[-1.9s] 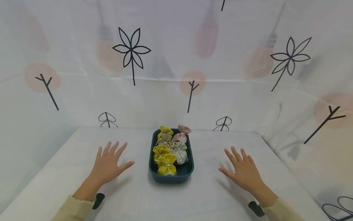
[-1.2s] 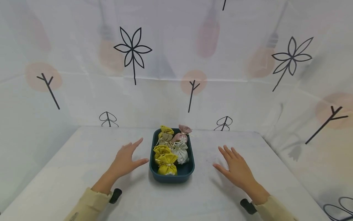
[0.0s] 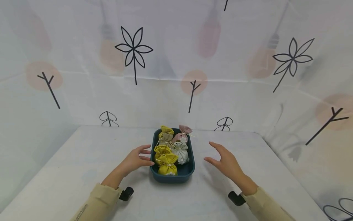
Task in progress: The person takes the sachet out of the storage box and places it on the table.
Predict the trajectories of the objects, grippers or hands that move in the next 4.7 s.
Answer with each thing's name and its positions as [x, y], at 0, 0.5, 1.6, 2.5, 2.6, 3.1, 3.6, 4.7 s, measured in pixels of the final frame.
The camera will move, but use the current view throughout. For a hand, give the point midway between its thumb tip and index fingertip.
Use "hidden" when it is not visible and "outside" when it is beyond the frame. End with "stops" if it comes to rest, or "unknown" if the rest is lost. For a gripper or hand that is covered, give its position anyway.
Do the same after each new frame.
pale gray-white sachet: [181, 153] [181, 153] [181, 153] [181, 153] [181, 153] [181, 154] [181, 154] [182, 145]
right hand: [213, 151] [208, 147] [198, 142] [189, 142] [189, 142] [186, 145] [186, 145] [190, 134]

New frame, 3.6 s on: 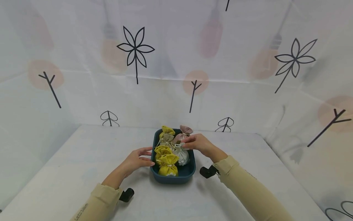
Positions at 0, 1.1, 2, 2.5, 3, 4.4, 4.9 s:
pale gray-white sachet: [182, 155] [183, 145] [198, 140] [204, 141] [205, 144] [204, 147] [200, 155]
right hand: [186, 145] [191, 134] [209, 128] [216, 129] [216, 134] [216, 136] [218, 134]

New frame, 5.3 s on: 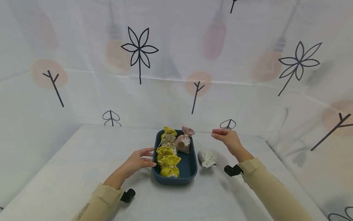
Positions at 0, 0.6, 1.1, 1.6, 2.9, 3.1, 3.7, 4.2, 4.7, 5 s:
pink sachet: [184, 142] [184, 142] [184, 142] [184, 142] [183, 142] [183, 142] [183, 141] [183, 137] [186, 135] [187, 135]
right hand: [218, 133] [211, 130] [206, 128] [201, 127] [192, 131] [193, 131] [192, 130] [192, 127] [195, 124] [198, 124]

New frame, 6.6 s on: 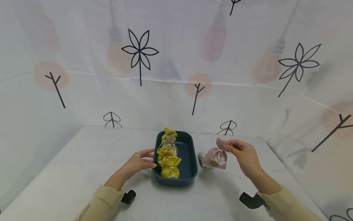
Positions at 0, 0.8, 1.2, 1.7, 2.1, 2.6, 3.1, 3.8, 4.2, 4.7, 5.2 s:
pink sachet: hidden [221, 154] [226, 156] [225, 156] [225, 156] [227, 156] [228, 150] stops
right hand: [229, 145] [242, 147] [245, 147] [244, 146] [240, 146] [240, 147] [246, 149] [243, 151] [237, 150] [228, 148] [220, 147]

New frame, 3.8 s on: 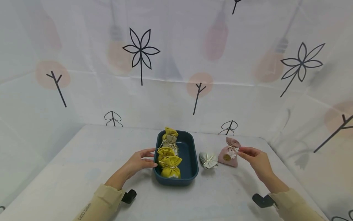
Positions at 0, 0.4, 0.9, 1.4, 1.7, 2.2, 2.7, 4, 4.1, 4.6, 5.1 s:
right hand: [244, 151] [238, 151] [229, 149] [221, 147] [217, 145] [211, 142] [205, 138] [194, 129] [193, 128] [187, 125] [183, 125]

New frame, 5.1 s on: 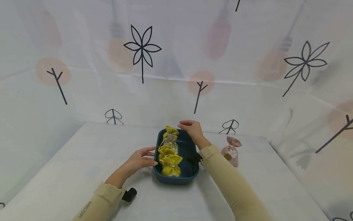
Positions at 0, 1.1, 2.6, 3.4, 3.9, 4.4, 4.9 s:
yellow sachet: [171, 132] [169, 132] [181, 128] [189, 136] [197, 148] [211, 163] [224, 174]
right hand: [184, 124] [178, 131] [191, 117] [200, 123] [210, 135] [226, 150] [239, 162]

